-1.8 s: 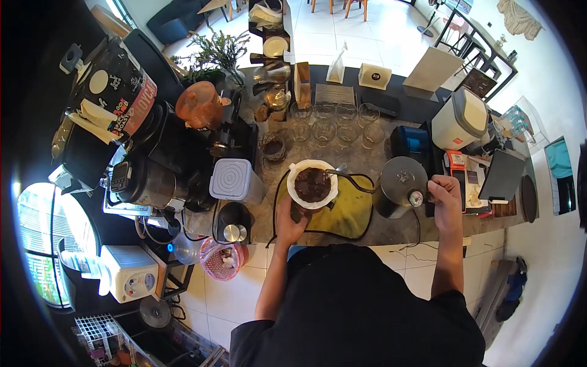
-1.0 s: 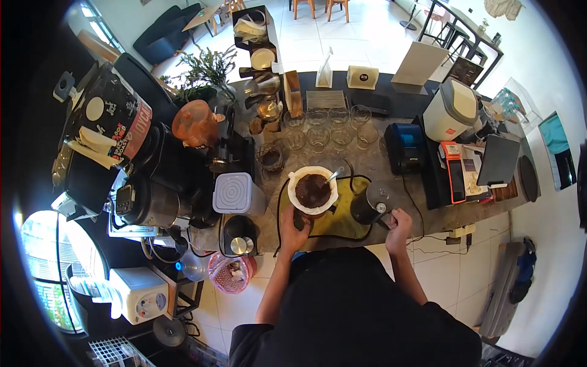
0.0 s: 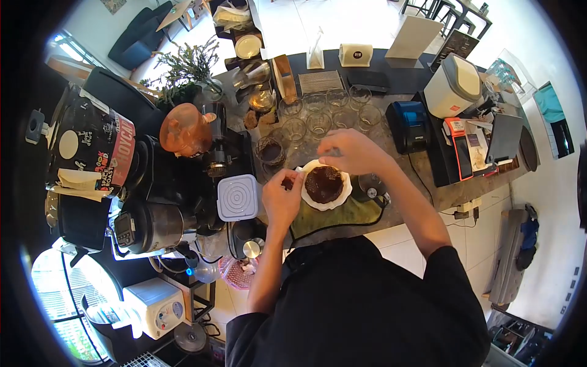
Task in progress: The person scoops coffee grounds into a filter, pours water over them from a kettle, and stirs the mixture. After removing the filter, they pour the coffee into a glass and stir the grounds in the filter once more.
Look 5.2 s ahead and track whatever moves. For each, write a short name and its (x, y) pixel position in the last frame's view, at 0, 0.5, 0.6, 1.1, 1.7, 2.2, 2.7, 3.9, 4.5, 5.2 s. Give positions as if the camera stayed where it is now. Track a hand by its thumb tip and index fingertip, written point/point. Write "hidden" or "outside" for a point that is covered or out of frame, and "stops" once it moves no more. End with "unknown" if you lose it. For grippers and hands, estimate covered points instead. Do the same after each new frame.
metal spoon: (343, 168) (343, 168) (343, 168) (343, 168) (341, 169) (340, 186) (338, 184) (341, 187) (329, 189) (340, 184)
left hand: (301, 174)/(297, 177) (308, 167)/(303, 169) (306, 166)/(302, 168) (300, 173)/(292, 175) (297, 196)/(293, 188) (322, 209)/(309, 185) (326, 208)/(314, 190) (327, 205)/(316, 193) (322, 205)/(315, 190) (324, 204)/(321, 187)
right hand: (325, 161)/(324, 154) (318, 162)/(319, 158) (317, 162)/(318, 159) (332, 159)/(336, 154) (344, 171)/(348, 167) (346, 187)/(352, 187) (343, 186)/(347, 182) (343, 186)/(348, 186) (340, 190)/(344, 189) (347, 190)/(350, 187)

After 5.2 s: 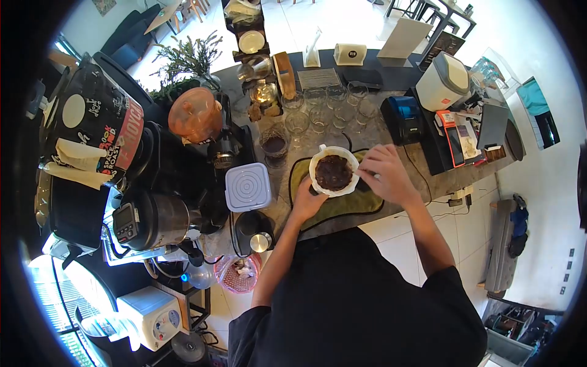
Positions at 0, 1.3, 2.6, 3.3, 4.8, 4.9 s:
metal spoon: (352, 168) (338, 164) (341, 165) (340, 168) stops
right hand: (359, 173)/(362, 170) (350, 163)/(355, 162) (345, 167)/(349, 167) stops

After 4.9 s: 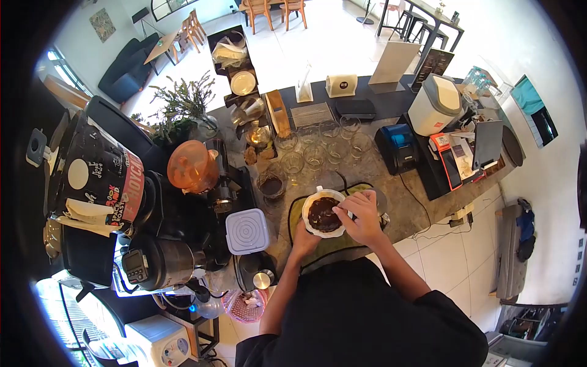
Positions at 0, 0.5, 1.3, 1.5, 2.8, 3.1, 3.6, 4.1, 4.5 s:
metal spoon: (329, 214) (343, 203) (347, 204) (345, 202) hidden hidden hidden hidden hidden
left hand: (331, 227)/(326, 212) (330, 227)/(325, 210) (328, 227)/(322, 211) (327, 228)/(321, 212) (331, 228)/(321, 194) (330, 227)/(318, 192) (308, 221)/(306, 193) (302, 207)/(311, 188) (291, 204)/(308, 192)
right hand: (336, 210)/(342, 212) (341, 204)/(346, 206) (348, 198)/(352, 204) (347, 196)/(352, 201) (337, 207)/(330, 198) (336, 208)/(331, 194) (335, 205)/(331, 191) (333, 202)/(331, 190) (333, 200)/(330, 190)

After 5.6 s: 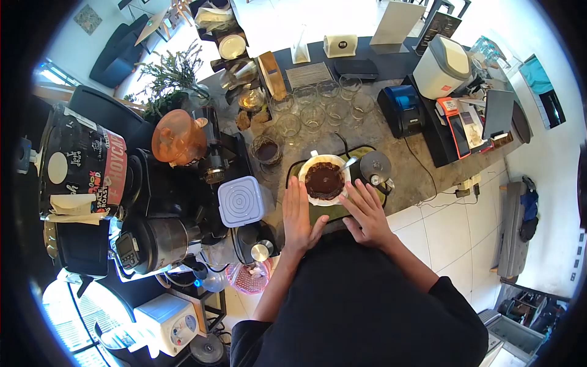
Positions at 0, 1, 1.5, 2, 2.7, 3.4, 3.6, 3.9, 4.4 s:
left hand: (329, 215)/(302, 182) (308, 203)/(305, 201) (302, 198)/(307, 201) (304, 199)/(308, 201) (292, 183)/(298, 188) (286, 182)/(291, 181) (301, 182)/(294, 166) (312, 181)/(305, 160) (309, 183)/(301, 159)
right hand: (347, 219)/(340, 195) (352, 209)/(349, 199) (351, 183)/(350, 189) (354, 171)/(352, 176) (350, 166)/(349, 170) (354, 164)/(350, 161) (355, 160)/(349, 146) (347, 157)/(337, 148) (356, 157)/(333, 156)

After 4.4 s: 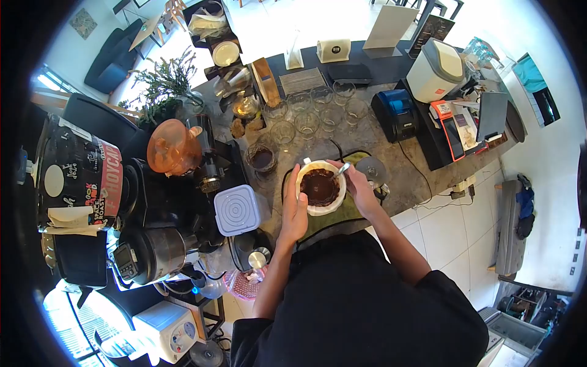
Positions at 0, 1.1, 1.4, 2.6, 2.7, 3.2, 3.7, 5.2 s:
dark gooseneck kettle: (371, 172) (371, 172) (371, 172) (371, 172) (371, 172) (388, 169) (404, 179) (359, 175)
metal spoon: (341, 170) (344, 184) (340, 186) (296, 198) (296, 201) (297, 207) (298, 208) (293, 205)
left hand: (304, 191)/(296, 167) (326, 221)/(286, 177) (325, 216)/(287, 176) (301, 198)/(296, 198) (298, 202)/(294, 201) (299, 206)/(294, 205) (299, 207)/(295, 204) (294, 205)/(290, 205)
right hand: (350, 164)/(327, 163) (344, 188)/(346, 186) (347, 187)/(348, 186) (401, 175)/(400, 174) (390, 186)/(388, 193) (404, 171)/(406, 183) (422, 160)/(436, 166) (388, 149)/(408, 150)

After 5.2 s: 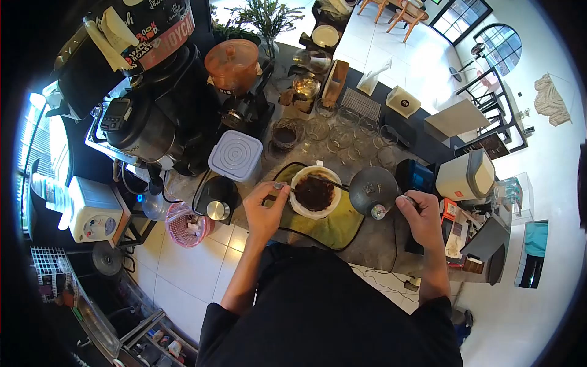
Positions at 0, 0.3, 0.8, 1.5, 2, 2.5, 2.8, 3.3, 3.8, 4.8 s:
dark gooseneck kettle: (373, 192) (371, 195) (373, 205) (391, 207) (399, 198) (397, 187) (399, 201) (393, 205) (407, 208) (440, 195)
right hand: (397, 199)/(410, 212) (395, 201)/(410, 214) (396, 210)/(410, 221) (414, 215)/(426, 222) (420, 209)/(427, 206) (420, 192)/(430, 208) (423, 201)/(434, 216) (418, 205)/(425, 220) (428, 208)/(432, 223) (468, 193)/(468, 191)

